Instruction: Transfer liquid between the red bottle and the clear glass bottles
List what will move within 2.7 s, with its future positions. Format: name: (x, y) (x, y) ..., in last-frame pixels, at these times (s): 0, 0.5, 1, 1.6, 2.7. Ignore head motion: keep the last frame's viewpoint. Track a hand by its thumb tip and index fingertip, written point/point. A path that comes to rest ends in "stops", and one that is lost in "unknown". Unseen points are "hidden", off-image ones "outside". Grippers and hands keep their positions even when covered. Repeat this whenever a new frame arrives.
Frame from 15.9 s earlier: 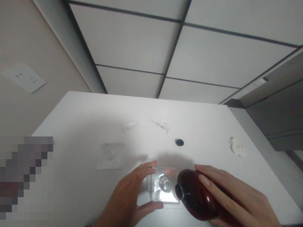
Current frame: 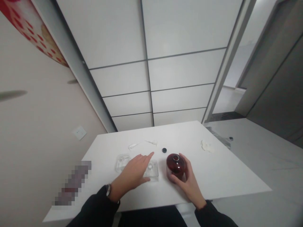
dark red bottle: (176, 167) (172, 167) (169, 167) (166, 166) (158, 156)
clear square glass bottle: (151, 171) (141, 161) (140, 158) stops
clear square glass bottle: (123, 163) (124, 162) (125, 161) (127, 159) (130, 160)
black bottle cap: (164, 150) (164, 150) (164, 150) (164, 150) (168, 140)
left hand: (147, 180)/(154, 155) (138, 167)/(143, 146) (128, 168)/(130, 146) (130, 167)/(133, 147) (131, 170)/(134, 146)
right hand: (171, 172)/(179, 155) (168, 173)/(173, 156) (167, 175)/(170, 159) (166, 174)/(168, 161) (165, 142)/(164, 136)

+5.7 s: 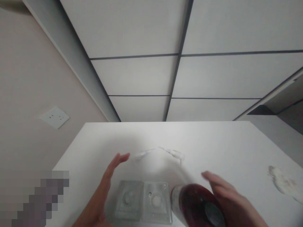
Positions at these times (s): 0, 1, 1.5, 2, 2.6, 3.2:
white pump top with tube: (142, 154) (108, 160) (98, 190) (98, 193) (108, 204) (116, 208)
white pump top with tube: (175, 154) (183, 149) (176, 178) (167, 197) (164, 206) (154, 218)
left hand: (124, 213)/(117, 161) (107, 168)/(111, 155) (88, 197)/(103, 167) (94, 199)/(104, 178) (105, 220)/(117, 199) (119, 225)/(123, 211)
right hand: (236, 226)/(218, 195) (176, 157)/(174, 145) (166, 189)/(168, 174) (163, 211)/(165, 190) (161, 224)/(156, 214) outside

